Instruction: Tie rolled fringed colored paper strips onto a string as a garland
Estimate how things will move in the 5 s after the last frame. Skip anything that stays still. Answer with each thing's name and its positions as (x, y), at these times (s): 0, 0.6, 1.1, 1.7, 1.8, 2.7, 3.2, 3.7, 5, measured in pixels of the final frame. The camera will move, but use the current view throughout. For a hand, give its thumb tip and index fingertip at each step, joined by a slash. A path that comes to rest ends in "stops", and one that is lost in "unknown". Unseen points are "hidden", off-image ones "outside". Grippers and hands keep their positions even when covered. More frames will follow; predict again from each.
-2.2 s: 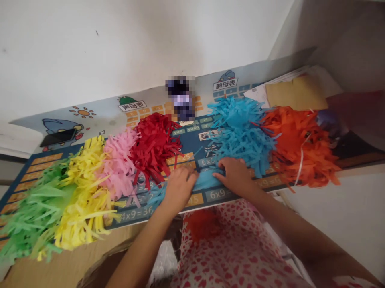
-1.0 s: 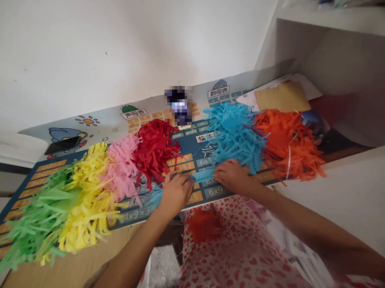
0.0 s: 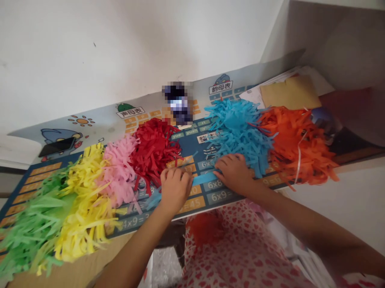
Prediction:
blue fringed paper strip: (203, 178) (204, 176) (204, 180) (205, 180) (205, 180) (204, 179) (206, 180) (206, 179) (214, 234)
left hand: (192, 178)/(191, 176) (197, 181)/(197, 180) (191, 186)/(192, 188) (191, 182)/(189, 186) (191, 182)/(189, 186) (197, 183)/(197, 183) (193, 184)/(192, 185) (194, 183)/(197, 179) (205, 209)/(210, 207)
right hand: (215, 170)/(216, 170) (211, 173)/(211, 172) (220, 177)/(220, 178) (219, 174)/(224, 175) (219, 174)/(223, 174) (215, 177)/(214, 178) (220, 175)/(223, 175) (220, 174)/(220, 174) (207, 205)/(208, 198)

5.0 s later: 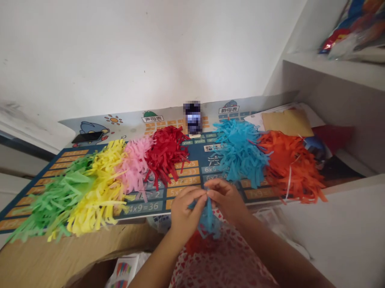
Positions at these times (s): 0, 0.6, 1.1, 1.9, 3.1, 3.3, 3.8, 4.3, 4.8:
blue fringed paper strip: (209, 216) (196, 206) (194, 205) (195, 214) (200, 219) (200, 219) (199, 221) (199, 224) (200, 227)
pile of blue fringed paper: (242, 150) (242, 150) (239, 145) (230, 141) (242, 138) stops
left hand: (205, 195)/(208, 196) (192, 190)/(194, 197) (192, 186)/(192, 193) (192, 195)/(193, 201) (202, 191)/(200, 198) (204, 190)/(205, 197) (202, 192)/(203, 198) (205, 194)/(204, 201) (206, 196)/(206, 202)
right hand: (207, 192)/(207, 189) (212, 158)/(208, 153) (247, 144)/(244, 145) (238, 146)/(233, 143) (228, 165)/(224, 165) (227, 163)/(225, 165) (223, 161)/(219, 161) (223, 151)/(221, 150) (221, 152)/(219, 152)

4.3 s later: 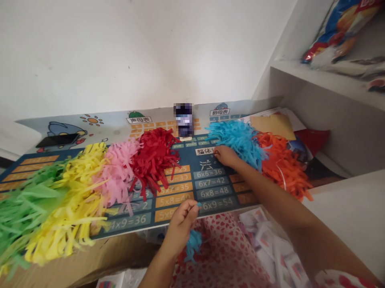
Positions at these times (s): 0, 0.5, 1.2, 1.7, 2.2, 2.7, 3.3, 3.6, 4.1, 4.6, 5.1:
blue fringed paper strip: (193, 238) (194, 242) (192, 235) (197, 237) (199, 219) (200, 212) (199, 214) (200, 215) (200, 217) (199, 217) (197, 220)
left hand: (198, 204)/(198, 210) (200, 207)/(199, 212) (195, 201)/(194, 206) (199, 203)/(199, 209) (199, 205)/(203, 208) (201, 208)/(205, 209) (203, 209)/(206, 212) (205, 210)/(207, 212) (208, 213)/(211, 211) (208, 212)/(208, 209) (204, 213)/(206, 214)
right hand: (215, 154)/(213, 153) (213, 155)/(211, 156) (204, 179)/(202, 179) (207, 199)/(206, 203) (205, 199)/(206, 207) (206, 202)/(205, 209) (208, 204)/(210, 212) (209, 205)/(208, 210) (212, 204)/(212, 212) (210, 208)/(209, 213) (213, 207)/(213, 213)

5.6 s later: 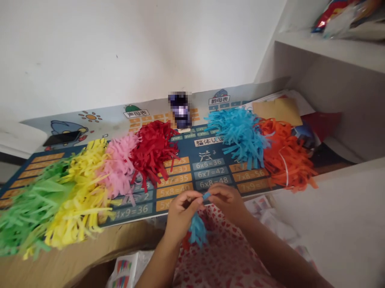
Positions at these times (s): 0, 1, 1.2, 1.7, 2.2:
blue fringed paper strip: (198, 226) (208, 212) (214, 210) (209, 213) (210, 222)
left hand: (203, 198)/(202, 197) (208, 196)/(210, 193) (212, 197)/(213, 197) (207, 195)/(208, 193) (206, 201)/(204, 196)
right hand: (208, 196)/(206, 199) (218, 192)/(213, 192) (219, 194)/(214, 194) (300, 108)/(300, 114) unknown

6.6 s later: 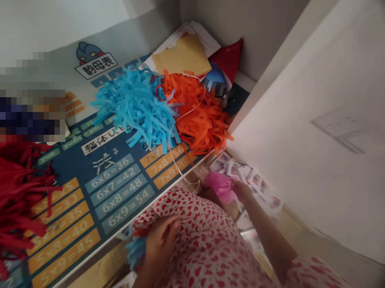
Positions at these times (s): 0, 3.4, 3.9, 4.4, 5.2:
pink plastic bag: (221, 186) (200, 216) (197, 227) (203, 231) (188, 217)
left hand: (175, 223)/(178, 218) (199, 255)/(209, 211) (198, 256)/(210, 209) (181, 254)/(203, 211) (217, 258)/(214, 237)

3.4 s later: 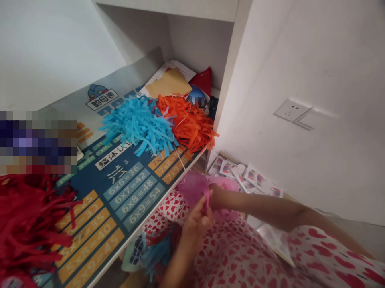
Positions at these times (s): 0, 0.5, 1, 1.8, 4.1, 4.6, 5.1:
pink plastic bag: (203, 194) (203, 203) (208, 208) (195, 205) hidden hidden (185, 206)
left hand: (207, 216)/(211, 192) (207, 217)/(211, 191) (193, 212)/(206, 190) (224, 227)/(219, 215) (205, 241)/(202, 212) (7, 225)/(20, 220) (35, 213)/(34, 209)

